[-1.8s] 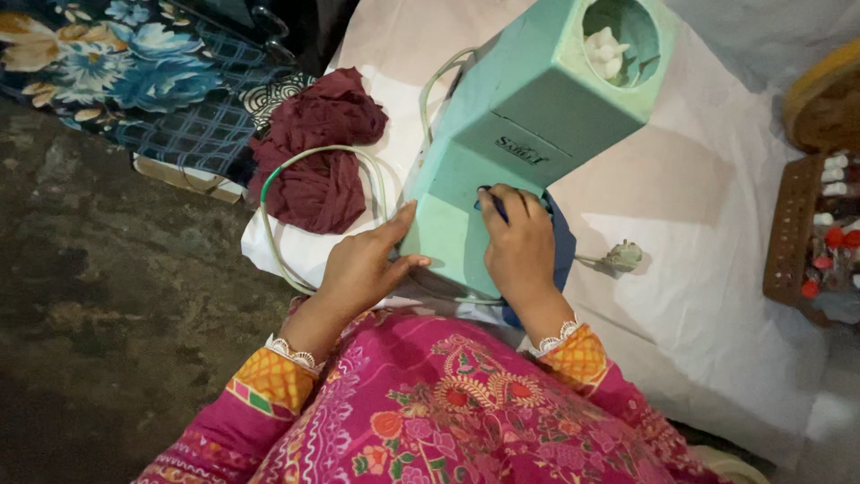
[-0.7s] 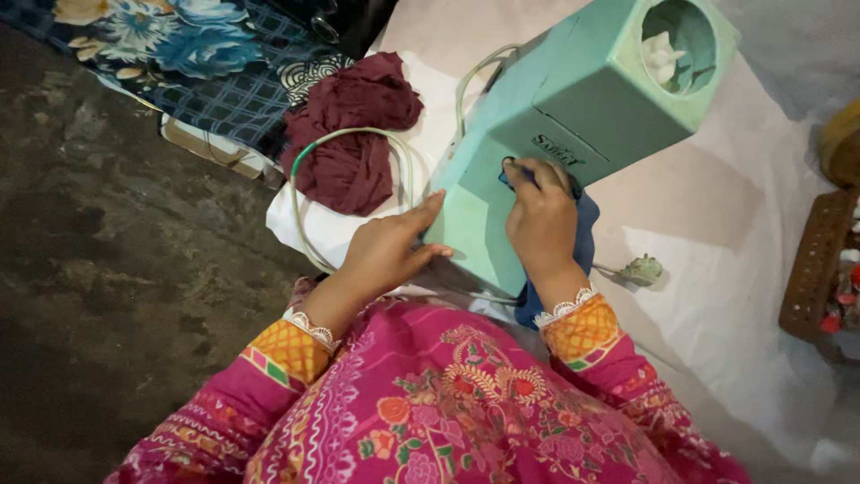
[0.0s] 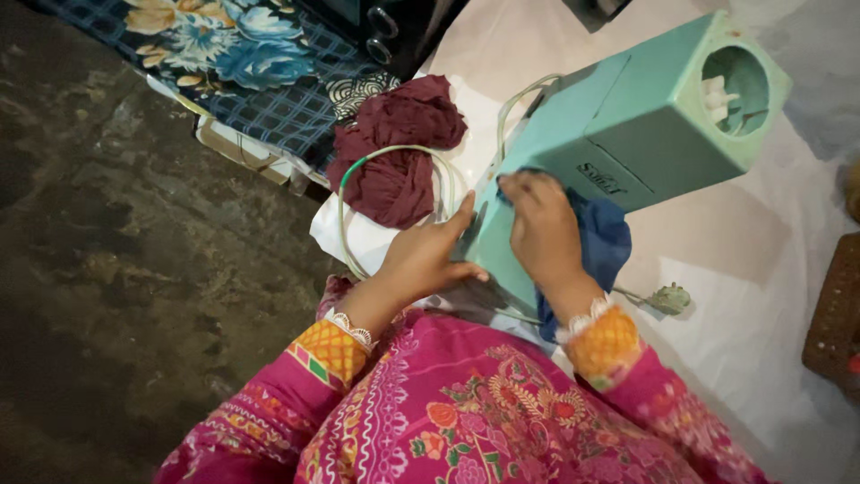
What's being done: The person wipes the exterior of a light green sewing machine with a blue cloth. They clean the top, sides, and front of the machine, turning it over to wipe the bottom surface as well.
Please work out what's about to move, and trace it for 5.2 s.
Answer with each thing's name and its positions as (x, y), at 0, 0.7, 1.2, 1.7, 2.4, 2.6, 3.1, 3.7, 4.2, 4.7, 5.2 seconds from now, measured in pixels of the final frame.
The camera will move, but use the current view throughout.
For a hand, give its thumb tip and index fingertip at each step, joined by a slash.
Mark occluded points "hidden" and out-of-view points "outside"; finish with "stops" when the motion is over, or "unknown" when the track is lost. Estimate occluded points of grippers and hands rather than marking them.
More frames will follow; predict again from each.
blue cloth: (595, 242) (586, 252) (603, 248) (596, 249) (609, 314) (608, 310) (615, 300) (618, 294) (616, 289) (626, 289) (606, 246)
light green machine with power cord: (594, 167) (577, 170) (580, 164) (596, 168) (591, 182) (589, 182) (592, 177) (596, 182) stops
left hand: (485, 280)/(469, 191) (469, 282)/(462, 221) (464, 280)/(463, 218) (472, 279)/(472, 218) (476, 285)/(473, 218) (467, 281)/(467, 217) (501, 325)/(439, 227) (503, 316)/(442, 229) stops
right hand: (518, 207)/(500, 180) (514, 236)/(497, 203) (533, 216)/(522, 182) (513, 198)/(512, 168) (545, 328)/(531, 300) (554, 283)/(540, 261) (547, 300)/(544, 282) (547, 279)/(551, 263) (539, 303)/(540, 287) (568, 316)/(555, 292) (514, 209)/(507, 184)

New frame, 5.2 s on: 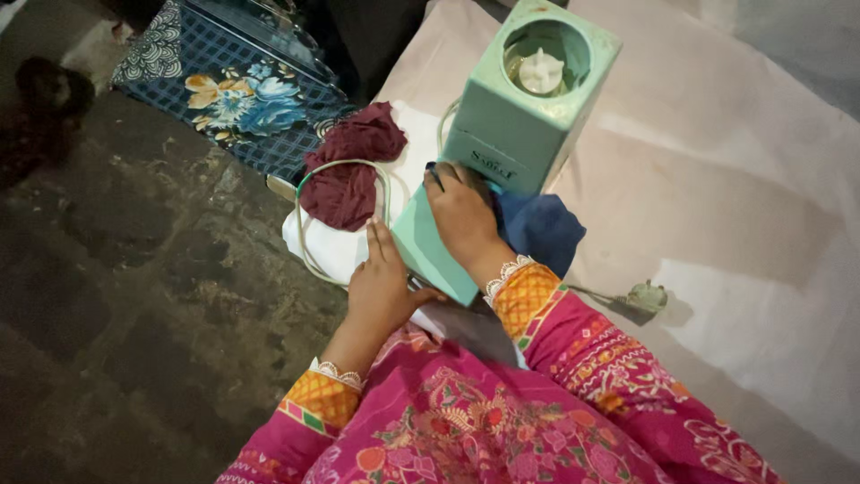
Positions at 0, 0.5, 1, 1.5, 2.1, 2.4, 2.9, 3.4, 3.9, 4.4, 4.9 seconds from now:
blue cloth: (539, 231) (516, 287) (514, 247) (485, 253) (493, 255) (486, 256) (491, 258) (490, 257) (489, 239) (471, 235) (501, 220)
light green machine with power cord: (494, 159) (495, 160) (525, 157) stops
left hand: (442, 299)/(373, 221) (425, 293)/(386, 225) (372, 235)/(360, 188) (373, 239)/(363, 191) (370, 241)/(359, 194) (367, 244)/(355, 194) (373, 240)/(364, 191) stops
right hand: (437, 198)/(430, 176) (541, 263)/(526, 234) (445, 199)/(431, 177) (440, 251)/(411, 232) (461, 222)/(461, 211) (451, 222)/(455, 210) (443, 236)/(443, 219) (446, 216)/(446, 203) (413, 232)/(408, 226) (401, 262)/(399, 250) (436, 231)/(431, 220)

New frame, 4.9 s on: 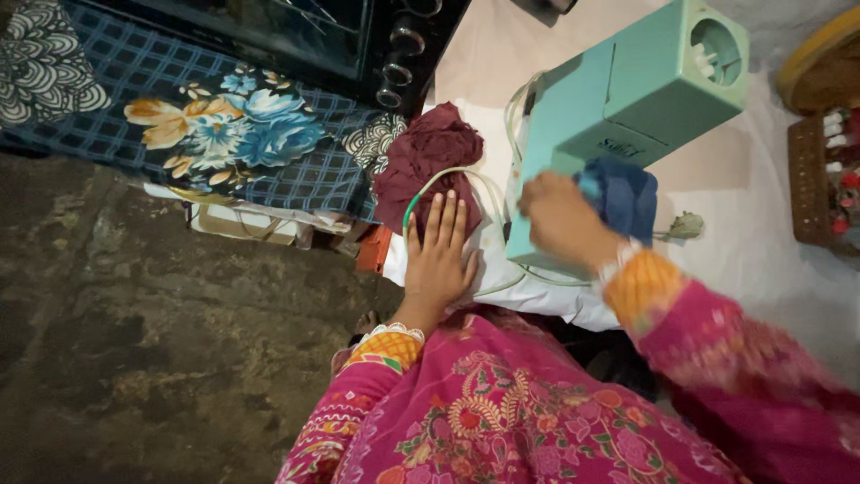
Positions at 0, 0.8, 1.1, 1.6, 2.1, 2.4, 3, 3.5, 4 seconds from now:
blue cloth: (619, 200) (631, 228) (632, 230) (640, 229) (663, 260) (670, 245) (638, 215) (638, 199) (627, 199)
light green machine with power cord: (611, 134) (611, 134) (611, 134) (611, 134) (611, 134) (611, 134) (600, 144) (572, 139) (577, 149)
left hand: (477, 250)/(460, 200) (481, 255)/(463, 203) (477, 256)/(460, 206) (482, 256)/(465, 205) (482, 264)/(472, 215) (573, 258)/(570, 230) (593, 249)/(585, 210) (550, 258)/(520, 214) (555, 260)/(523, 215)
right hand: (539, 226)/(526, 217) (550, 230)/(536, 216) (551, 222)/(537, 207) (560, 201)/(549, 186) (582, 268)/(573, 250) (589, 254)/(619, 199) (581, 222)/(575, 194) (571, 228)/(564, 193) (572, 227)/(556, 205)

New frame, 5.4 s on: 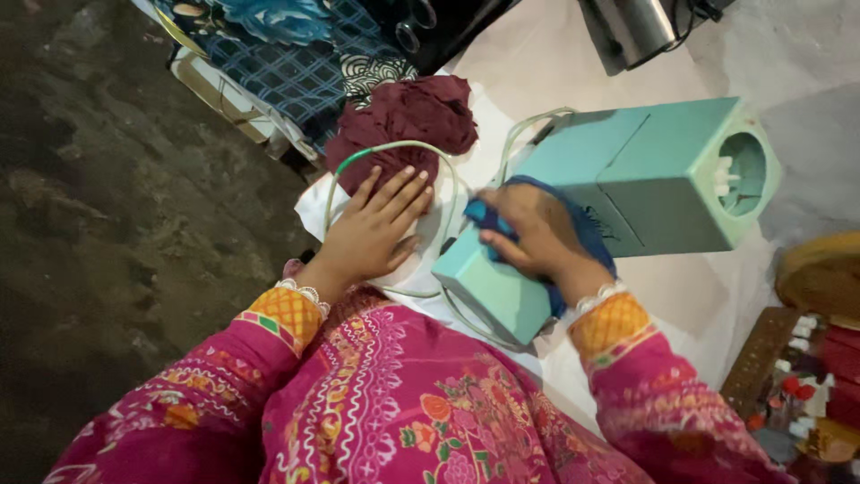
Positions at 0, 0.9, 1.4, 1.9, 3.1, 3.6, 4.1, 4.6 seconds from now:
blue cloth: (558, 222) (529, 257) (547, 219) (544, 246) (553, 230) (572, 286) (542, 260) (541, 296)
left hand: (416, 242)/(429, 190) (409, 250)/(424, 193) (410, 247)/(422, 197) (404, 249)/(422, 194) (412, 245)/(425, 194) (410, 237)/(425, 190) (443, 218)/(448, 186) (494, 253)/(491, 217)
right hand: (484, 239)/(479, 198) (426, 255)/(441, 219) (479, 206)/(493, 174) (469, 240)/(483, 201) (488, 215)/(513, 172) (585, 283)/(611, 263) (459, 237)/(465, 189) (486, 336)/(489, 314)

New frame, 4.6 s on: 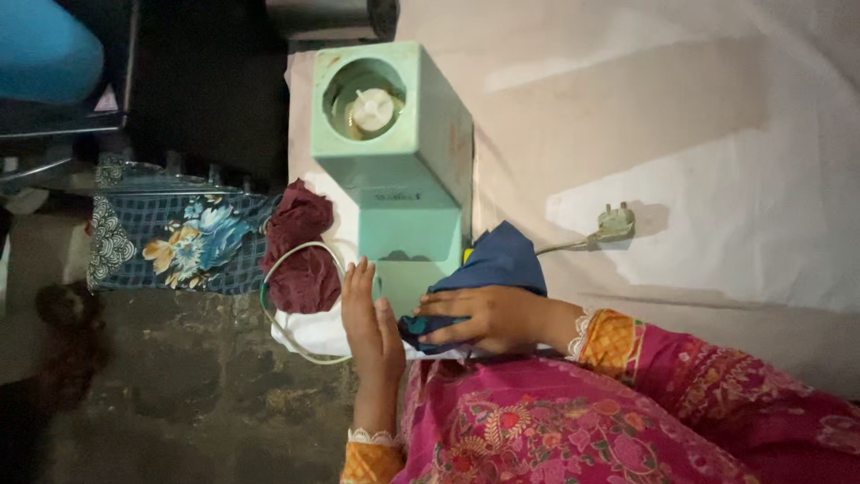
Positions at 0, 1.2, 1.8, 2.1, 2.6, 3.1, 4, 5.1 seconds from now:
blue cloth: (490, 276) (512, 251) (437, 253) (427, 261) (399, 249) (361, 258) (326, 271) (225, 310)
light green machine with power cord: (399, 188) (399, 188) (386, 178) (381, 173) (355, 155) (280, 135) (263, 105) (251, 96)
left hand: (381, 297)/(371, 264) (377, 289)/(356, 248) (335, 307)/(341, 279) (333, 267)/(350, 264) (305, 267)/(317, 231) (306, 264)/(199, 188) (293, 227)/(208, 146) (278, 230)/(206, 145)
right hand: (463, 350)/(428, 341) (482, 267)/(461, 237) (398, 311)/(358, 287) (406, 322)/(360, 274) (395, 311)/(356, 248) (345, 246)/(342, 230) (290, 241)/(247, 208) (216, 258)/(199, 250)

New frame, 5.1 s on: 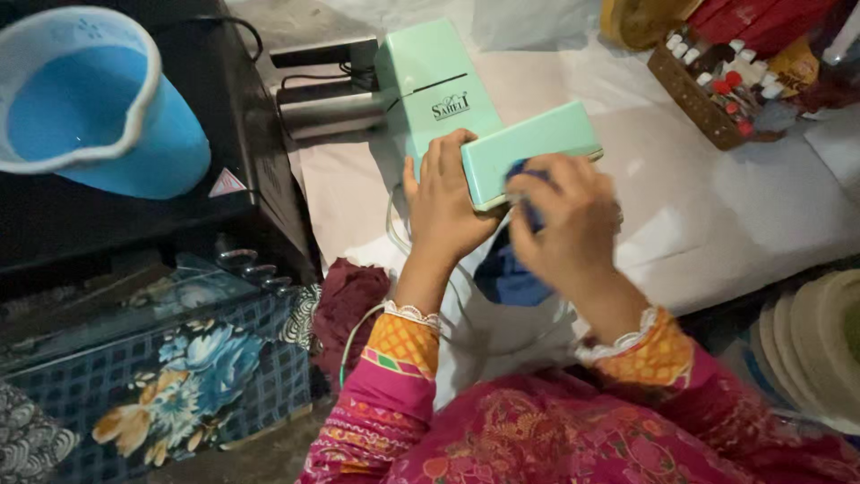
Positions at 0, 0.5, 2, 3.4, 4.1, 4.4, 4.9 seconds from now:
blue cloth: (524, 249) (524, 250) (586, 201) (593, 246) (647, 129) (545, 202) (518, 183)
light green machine with power cord: (464, 121) (463, 122) (468, 125) (527, 184) (551, 203) stops
left hand: (516, 197)/(471, 137) (513, 201)/(469, 139) (498, 217)/(471, 161) (542, 308)/(525, 277) (541, 297)/(523, 279) (526, 270)/(495, 255) (516, 268)/(474, 267)
right hand: (515, 201)/(513, 190) (507, 212)/(504, 193) (518, 205)/(503, 185) (580, 202)/(573, 197) (683, 60)/(667, 67) (525, 188)/(515, 179) (516, 166)/(516, 162)

